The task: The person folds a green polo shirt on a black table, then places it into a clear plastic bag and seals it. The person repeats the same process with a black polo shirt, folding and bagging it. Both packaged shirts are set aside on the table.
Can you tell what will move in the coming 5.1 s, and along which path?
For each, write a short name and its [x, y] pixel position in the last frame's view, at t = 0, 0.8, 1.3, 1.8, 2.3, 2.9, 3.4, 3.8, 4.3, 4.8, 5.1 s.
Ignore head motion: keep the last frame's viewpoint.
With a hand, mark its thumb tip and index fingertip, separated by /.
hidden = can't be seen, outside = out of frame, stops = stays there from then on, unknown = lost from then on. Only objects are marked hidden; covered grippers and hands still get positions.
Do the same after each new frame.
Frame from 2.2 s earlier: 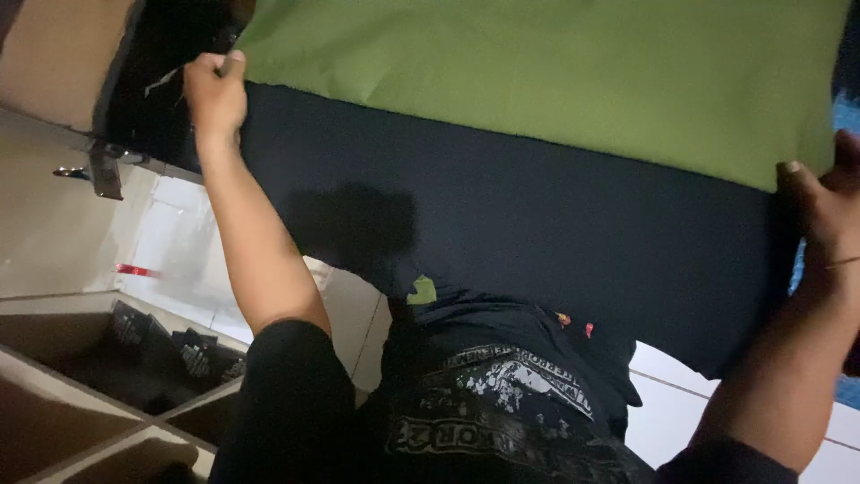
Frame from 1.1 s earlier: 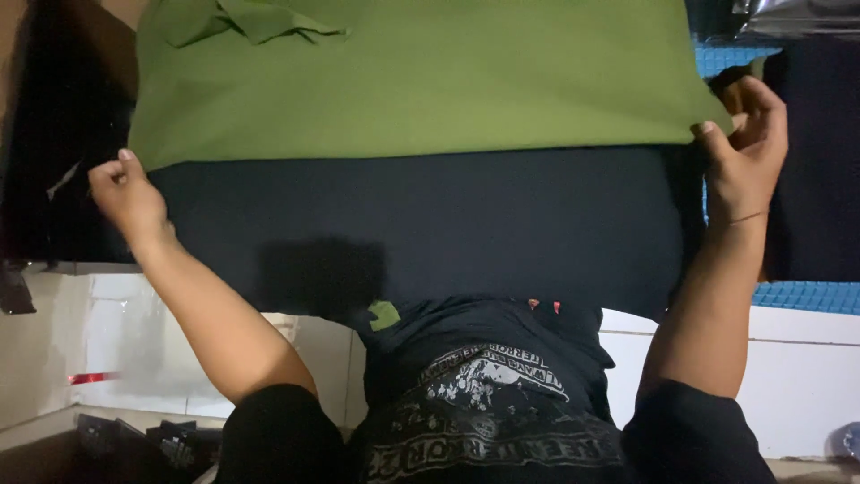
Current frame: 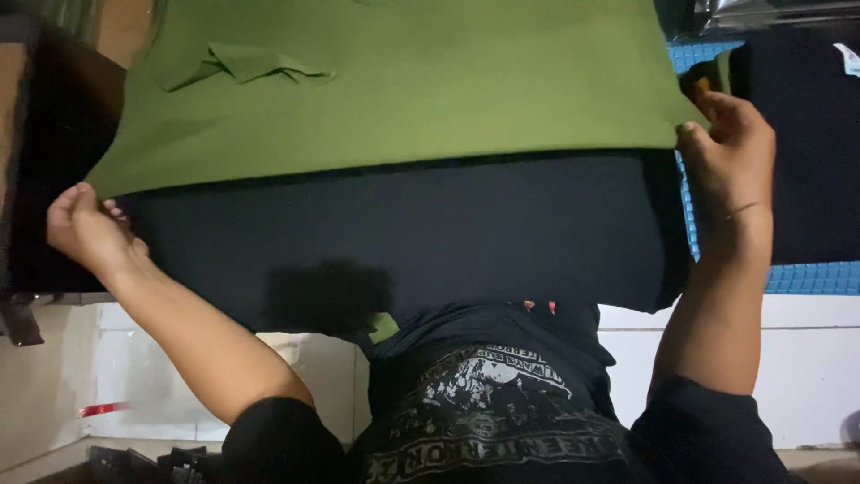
green shirt: [396, 78] [395, 113] [393, 114] [399, 121] [398, 125] [415, 120] [417, 116] [411, 118] [409, 119] [397, 115] [397, 109]
left hand: [90, 194]/[82, 188] [165, 186]/[163, 180] [410, 160]/[411, 121] [407, 172]/[403, 124] [226, 139]/[204, 113] [244, 62]/[203, 47] [175, 72]/[160, 57] [125, 135]/[131, 120] [251, 123]/[242, 101] [303, 132]/[282, 95] [288, 164]/[266, 119]
right hand: [683, 124]/[702, 91] [625, 124]/[645, 80] [617, 66]/[642, 64] [555, 132]/[600, 76] [354, 150]/[341, 88] [295, 57]/[329, 61] [295, 59]/[314, 62] [312, 174]/[282, 157] [335, 154]/[339, 98] [482, 147]/[511, 88] [581, 142]/[622, 88]

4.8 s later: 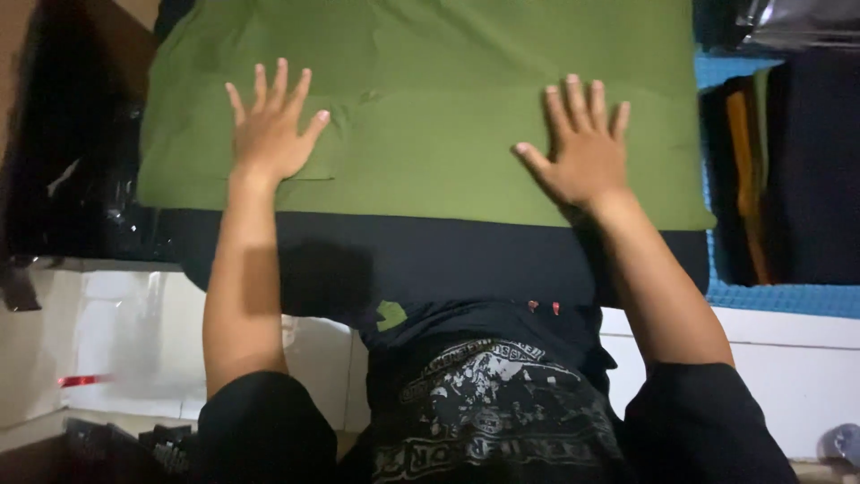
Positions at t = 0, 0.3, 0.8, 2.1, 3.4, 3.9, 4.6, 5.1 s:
green shirt: [427, 101] [429, 95] [433, 96] [462, 113] [422, 122] [447, 135] [449, 171] [453, 180]
left hand: [330, 110]/[308, 69] [311, 142]/[291, 92] [209, 211]/[222, 157] [211, 245]/[215, 193] outside/[405, 0] [379, 24]/[382, 20] [324, 124]/[337, 112] [176, 91]/[169, 97]
right hand: [515, 143]/[549, 85] [615, 146]/[661, 95] [692, 221]/[672, 192] [724, 245]/[712, 231] unknown

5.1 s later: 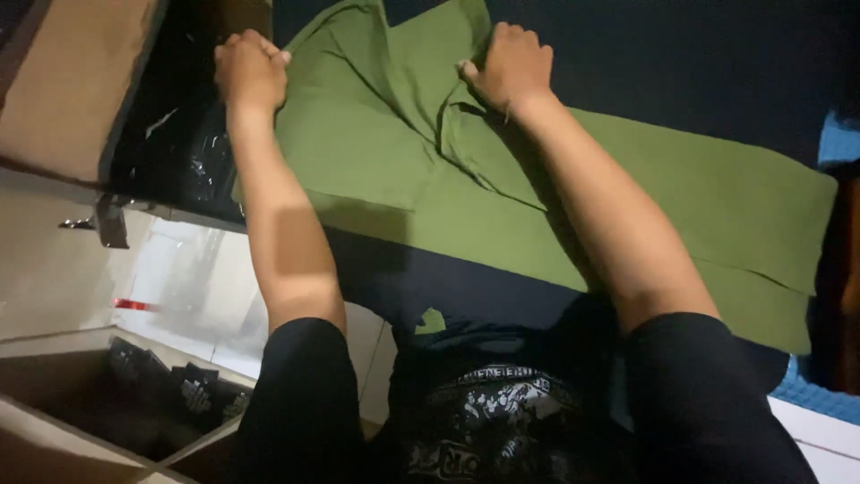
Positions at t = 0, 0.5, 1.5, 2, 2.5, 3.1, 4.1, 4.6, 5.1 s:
green shirt: [524, 188] [529, 185] [534, 189] [543, 188] [535, 190] [532, 190] [528, 191] [533, 193] [542, 189]
left hand: [283, 50]/[276, 55] [272, 40]/[277, 33] [281, 31]/[292, 35] [337, 33]/[331, 31] [459, 180]/[452, 176] [486, 160]/[475, 153] [324, 148]/[319, 115] [312, 245]/[323, 234] [309, 94]/[302, 88]
right hand: [463, 58]/[501, 44] [388, 186]/[382, 186] [396, 265]/[380, 239] [689, 247]/[716, 203] outside [816, 262]/[845, 204] [691, 195]/[735, 144] [414, 257]/[404, 237] [465, 108]/[457, 111]

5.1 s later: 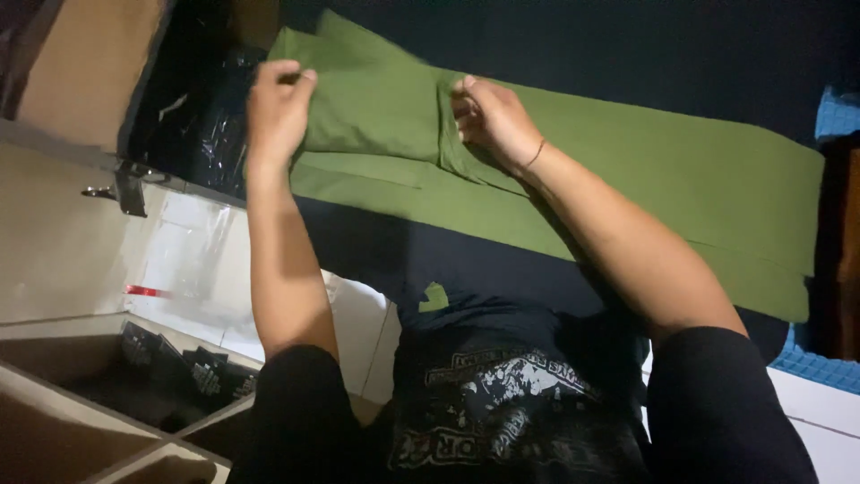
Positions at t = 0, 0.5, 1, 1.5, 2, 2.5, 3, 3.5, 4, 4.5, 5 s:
green shirt: [537, 168] [537, 167] [539, 168] [535, 172] [535, 172] [523, 172] [523, 168] [529, 171] [533, 169] [466, 153] [451, 151]
left hand: [310, 78]/[303, 73] [318, 116]/[302, 97] [328, 111]/[308, 91] [472, 144]/[461, 97] [532, 173]/[531, 118] [788, 185]/[792, 129] [819, 182]/[836, 157] [841, 166]/outside [568, 176]/[584, 169] [547, 134]/[538, 113] [504, 132]/[492, 95]
right hand: [461, 89]/[454, 93] [455, 117]/[459, 86] [451, 134]/[471, 127] [514, 168]/[534, 116] [732, 211]/[793, 173] [764, 269]/[797, 246] [812, 274]/outside [844, 240]/[838, 222] [802, 186]/[815, 130] [625, 128]/[602, 117] [642, 135]/[664, 103]

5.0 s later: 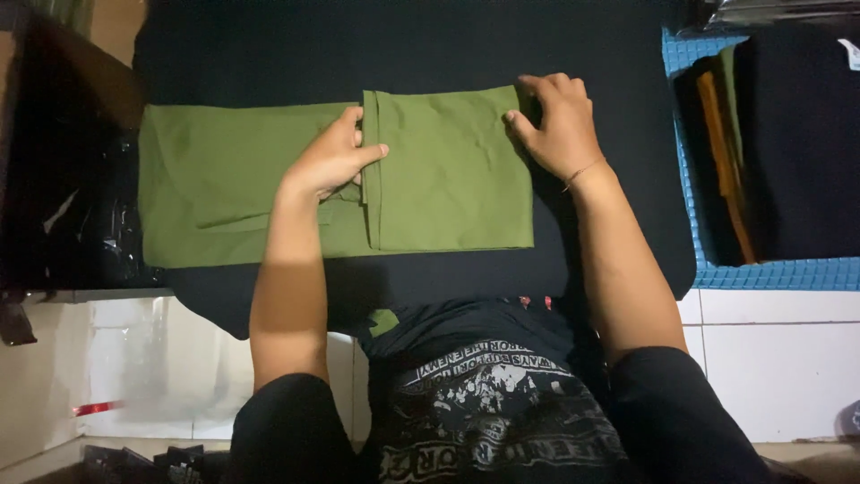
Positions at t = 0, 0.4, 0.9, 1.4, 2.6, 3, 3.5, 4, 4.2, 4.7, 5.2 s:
green shirt: [343, 177] [338, 177] [337, 181] [340, 179] [433, 155] [425, 161] [397, 161] [410, 151] [435, 134] [468, 60] [462, 76]
left hand: [385, 147]/[366, 114] [432, 138]/[419, 93] [432, 163]/[400, 116] [430, 198]/[407, 159] [379, 74]/[440, 101] [369, 139]/[363, 112] [321, 155]/[300, 126] [354, 159]/[353, 140] [438, 141]/[414, 135] [383, 32]/[408, 23] [412, 120]/[383, 81]
right hand: [511, 115]/[521, 81] [468, 148]/[463, 113] [471, 199]/[511, 121] [505, 163]/[520, 146] [460, 112]/[447, 35] [447, 97]/[434, 62] [460, 125]/[498, 138] [453, 126]/[461, 113] [465, 89]/[478, 78] [455, 163]/[443, 103] [541, 124]/[548, 97]

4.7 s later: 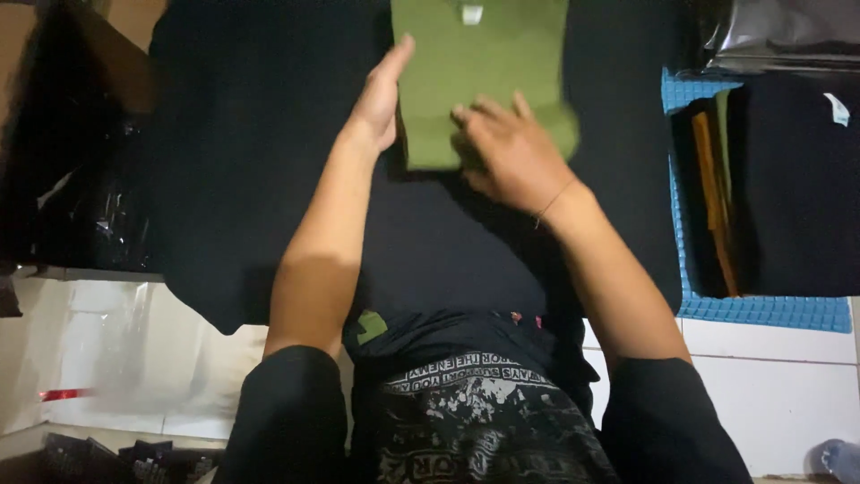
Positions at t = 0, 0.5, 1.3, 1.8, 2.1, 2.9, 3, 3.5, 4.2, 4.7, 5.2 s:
green shirt: [481, 81] [474, 96] [485, 98] [538, 110] [564, 148] stops
clear plastic bag: hidden hidden hidden hidden hidden [182, 375] [182, 375] [190, 366] [126, 391] outside [340, 159]
left hand: [404, 47]/[428, 41] [423, 132]/[399, 93] [435, 89]/[422, 77] [472, 138]/[457, 109] [417, 222]/[397, 192] [198, 397]/[179, 429] [202, 389]/[180, 420] [198, 381]/[185, 408] [125, 375]/[126, 375] [172, 439]/[178, 424] [277, 152]/[268, 146]
right hand: [463, 177]/[457, 119] [546, 147]/[555, 123] [550, 89]/[569, 102] [593, 118]/[620, 91] [457, 215]/[455, 197] [385, 251]/[395, 232] [388, 248]/[401, 230] [384, 249]/[387, 226] [384, 249]/[388, 227] [362, 257]/[353, 239] [431, 96]/[383, 84]

